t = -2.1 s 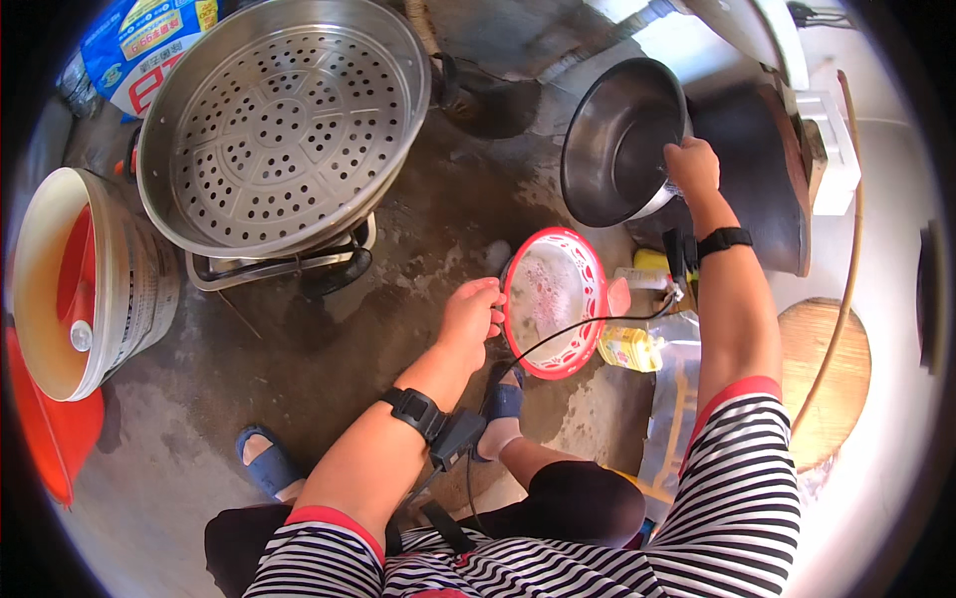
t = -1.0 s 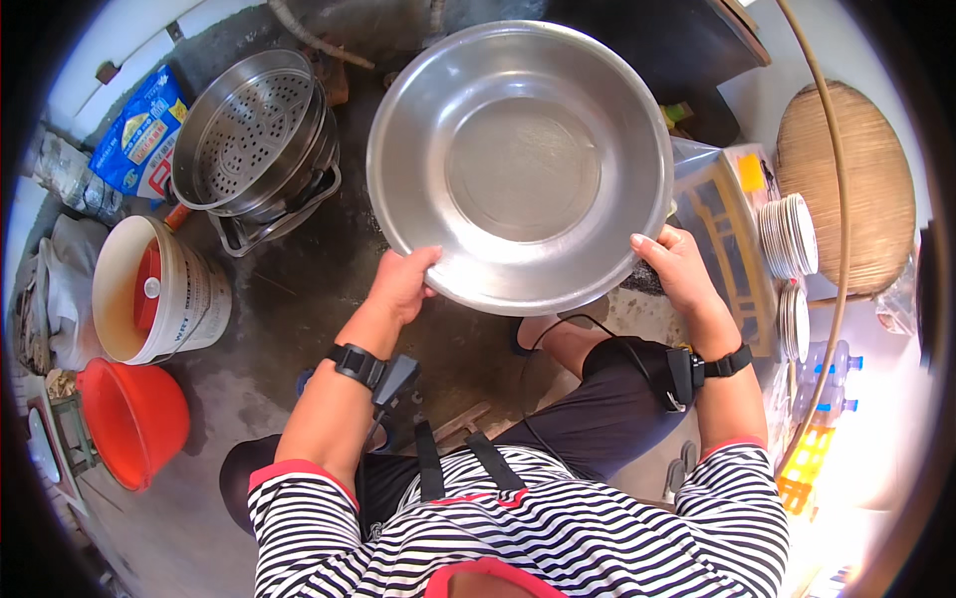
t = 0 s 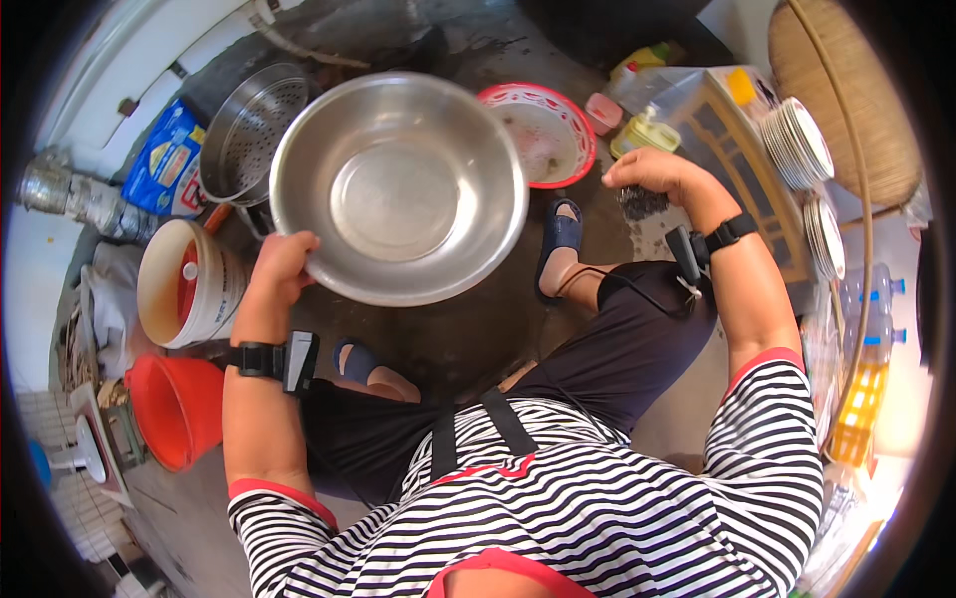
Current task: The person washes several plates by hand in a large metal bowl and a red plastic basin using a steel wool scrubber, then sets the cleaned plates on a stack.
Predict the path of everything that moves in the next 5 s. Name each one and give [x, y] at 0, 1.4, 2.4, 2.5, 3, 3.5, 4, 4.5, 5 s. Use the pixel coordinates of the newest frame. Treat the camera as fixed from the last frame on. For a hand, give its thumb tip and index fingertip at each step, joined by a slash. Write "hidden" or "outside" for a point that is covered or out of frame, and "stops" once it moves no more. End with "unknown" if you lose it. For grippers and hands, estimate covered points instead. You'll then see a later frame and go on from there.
large stainless steel bowl: [399, 188] [375, 111] [394, 113] [400, 116] [425, 126] [430, 145] [457, 163] [462, 167] [429, 168]
steel wool scrubber: [641, 200] [510, 119] [510, 119] [510, 119] [536, 115] [557, 112] [472, 146] [485, 150] [457, 250]
left hand: [315, 238]/[318, 238] [345, 138]/[335, 145] [354, 143]/[354, 151] [358, 146]/[358, 153] [369, 162]/[372, 166] [372, 180]/[376, 186] [403, 207]/[407, 214] [407, 221]/[414, 225] [380, 228]/[386, 228]
right hand: [604, 181]/[607, 186] [560, 153]/[557, 159] [544, 145]/[537, 146] [518, 116]/[509, 119] [526, 131]/[523, 127] [545, 125]/[550, 116] [482, 166]/[478, 160] [491, 162]/[491, 154] [471, 250]/[454, 245]

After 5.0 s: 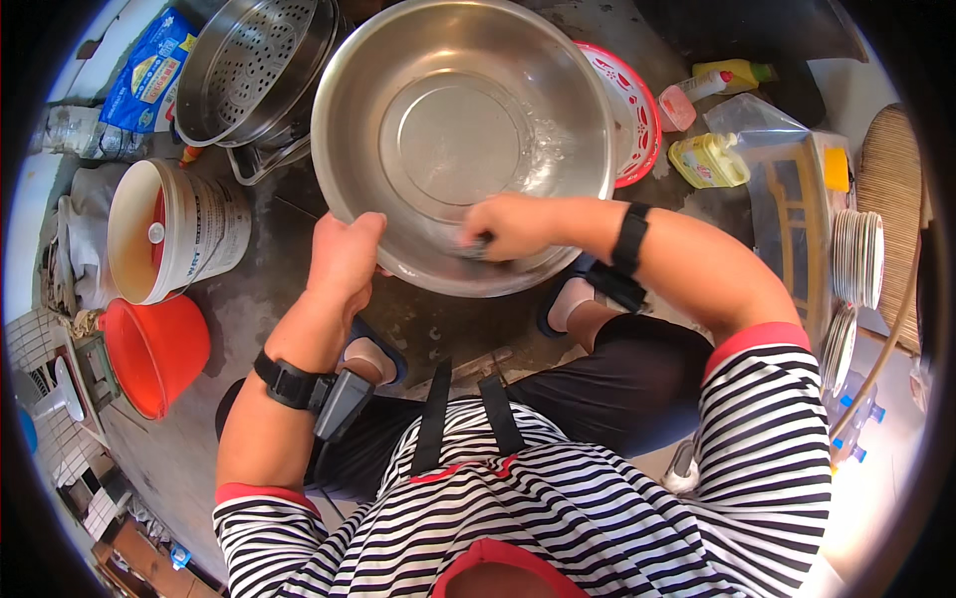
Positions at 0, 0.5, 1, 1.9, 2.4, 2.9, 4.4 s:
large stainless steel bowl: [462, 147] [491, 150] [512, 184] [486, 171] [482, 223] [482, 134] [425, 263]
steel wool scrubber: [474, 245] [426, 221] [564, 167] [590, 180] [605, 187] hidden [495, 239]
left hand: [384, 218]/[393, 213] [409, 202]/[414, 208] [422, 234]/[429, 234] [399, 228]/[406, 229] [374, 264]/[380, 272] [347, 140]/[356, 161] [322, 284]/[334, 280]
right hand: [489, 247]/[471, 233] [428, 245]/[431, 233] [577, 178]/[574, 170] [584, 225]/[576, 212] [591, 195]/[595, 187] [596, 98]/[610, 96] [514, 242]/[505, 230]

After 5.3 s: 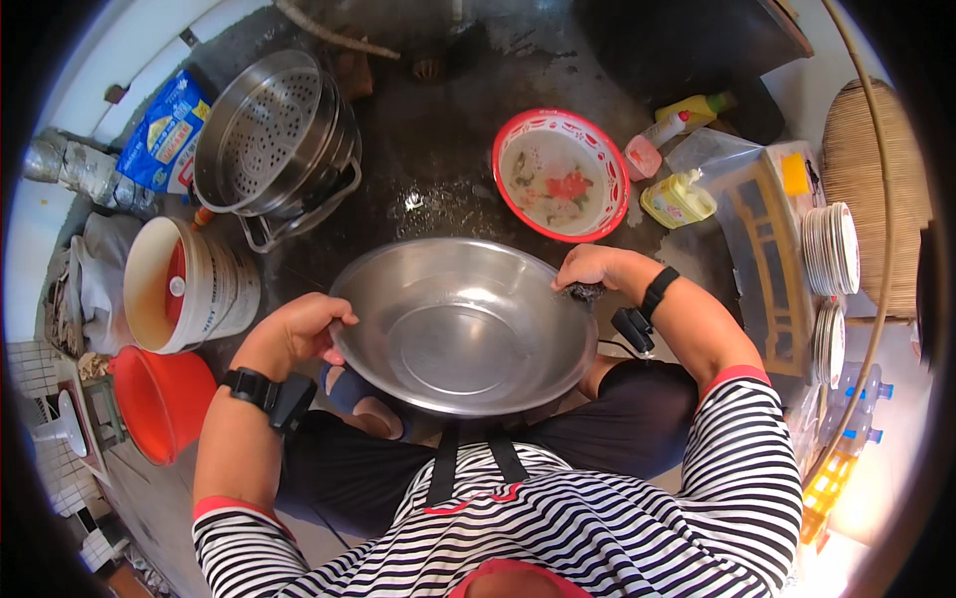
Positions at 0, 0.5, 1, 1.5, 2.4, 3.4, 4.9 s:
large stainless steel bowl: [463, 326] [468, 278] [453, 269] [421, 245] [243, 471] [289, 479] hidden
steel wool scrubber: [583, 292] [600, 231] [609, 215] [641, 167] [624, 148] [662, 216] [569, 252]
left hand: [353, 314]/[359, 322] [344, 282]/[353, 287] [328, 299]/[341, 286] [316, 278]/[324, 264] [298, 519]/[294, 513] [342, 490]/[351, 483] [345, 278]/[350, 260]
right hand: [559, 280]/[566, 279] [576, 223]/[568, 203] [590, 223]/[589, 183] [620, 141]/[631, 108] [623, 95]/[600, 93] [662, 173]/[656, 180] [572, 226]/[566, 234]

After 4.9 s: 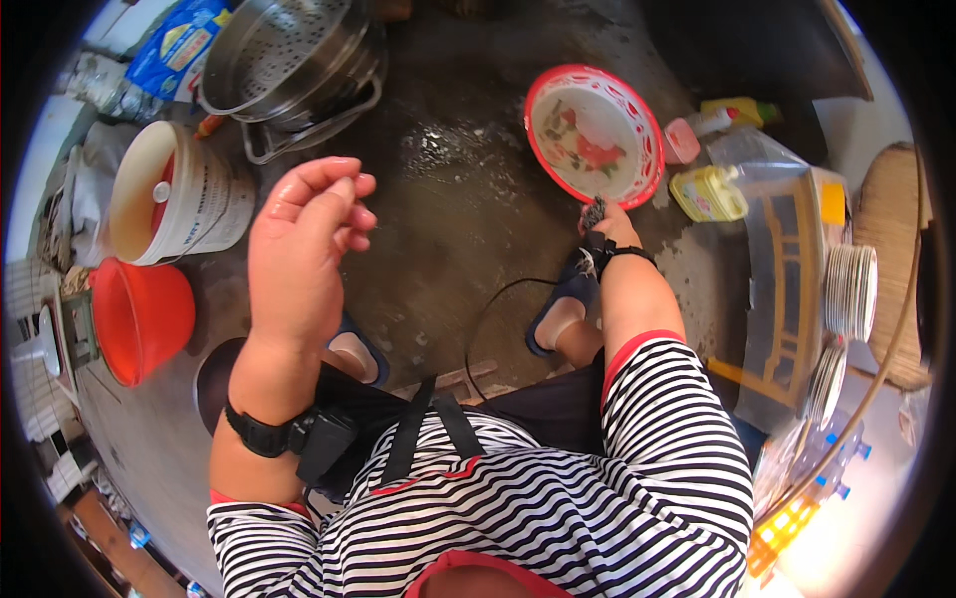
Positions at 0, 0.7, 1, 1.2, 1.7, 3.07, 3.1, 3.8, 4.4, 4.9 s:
steel wool scrubber: [593, 217] [501, 222] [449, 257] [425, 276] [495, 250] stops
red-rimmed floral basin: [593, 136] [556, 157] [517, 189] [495, 205] stops
left hand: [339, 183]/[350, 164] [258, 227]/[277, 191] [239, 221]/[260, 183] [241, 212]/[264, 176] [286, 170]/[299, 141] [603, 484]/[647, 452] [611, 484]/[654, 454] [602, 480]/[653, 447] [579, 480]/[643, 441] [506, 278]/[539, 219]
right hand: [600, 191]/[592, 197] [504, 198]/[503, 205] [464, 233]/[459, 236] [442, 251]/[438, 254] [482, 214]/[480, 227] [555, 316]/[542, 284] [559, 316]/[546, 285] [547, 323]/[531, 285] [534, 320]/[536, 291] [530, 245]/[515, 188]

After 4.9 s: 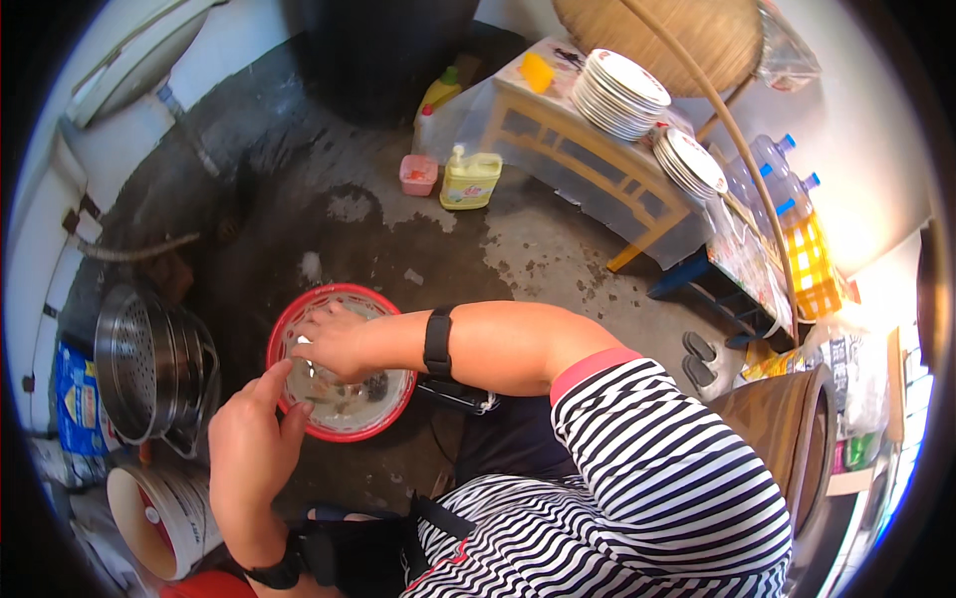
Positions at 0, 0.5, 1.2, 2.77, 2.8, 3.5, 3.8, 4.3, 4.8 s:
steel wool scrubber: [375, 387] [375, 387] [375, 387] [375, 387] [375, 387] [373, 386] [372, 385] [370, 384] [340, 340]
small stack of white floral plates: [627, 81] [627, 81] [618, 76] [622, 74] [615, 75] [360, 364] [344, 371] [312, 377] [322, 356]
white plate with red flowers: [629, 76] [629, 76] [621, 73] [623, 72] [615, 72] [345, 368] [332, 371] [304, 376] [318, 354]
left hand: [302, 415]/[285, 371] [306, 420]/[291, 396] [312, 425]/[296, 406] [310, 429]/[305, 423] [302, 413]/[295, 409] [326, 385]/[350, 366] [338, 391]/[338, 385] [327, 394]/[314, 394] [344, 396]/[326, 399]
right hand: [343, 372]/[302, 351] [539, 96]/[544, 96] [633, 88]/[638, 98] [653, 87]/[650, 87] [644, 88]/[639, 87] [394, 345]/[394, 333] [376, 360]/[376, 355] [381, 380]/[377, 363] [360, 346]/[355, 326]

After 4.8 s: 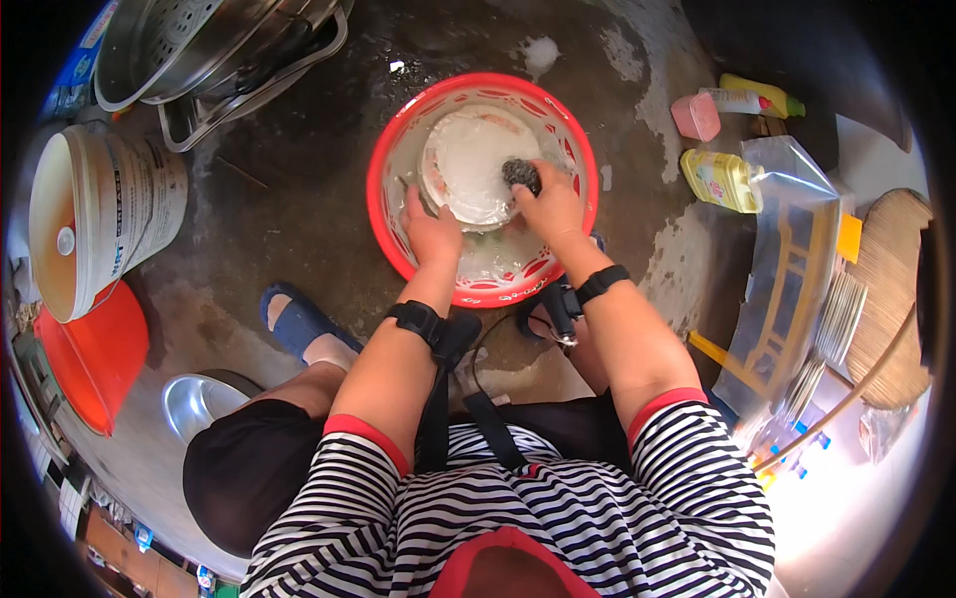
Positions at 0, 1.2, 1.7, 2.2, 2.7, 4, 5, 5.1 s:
steel wool scrubber: [521, 176] [466, 204] [440, 191] [434, 158] [456, 135] [562, 125] [448, 206] [437, 214]
white plate with red flowers: [481, 161] [482, 171] [479, 172] [479, 177] [470, 179] [464, 144] [473, 190] [471, 198]
left hand: [439, 209]/[414, 190] [445, 203]/[446, 203] [436, 204]/[442, 202] [437, 211]/[446, 210] [427, 213]/[438, 212] [413, 192]/[417, 174] [408, 198]/[420, 182] [412, 198]/[424, 186]
right hand: [519, 193]/[533, 168] [488, 210]/[476, 190] [465, 200]/[449, 186] [454, 173]/[440, 161] [461, 155]/[448, 144] [546, 140]/[550, 116] [425, 207]/[420, 198] [447, 241]/[440, 232]

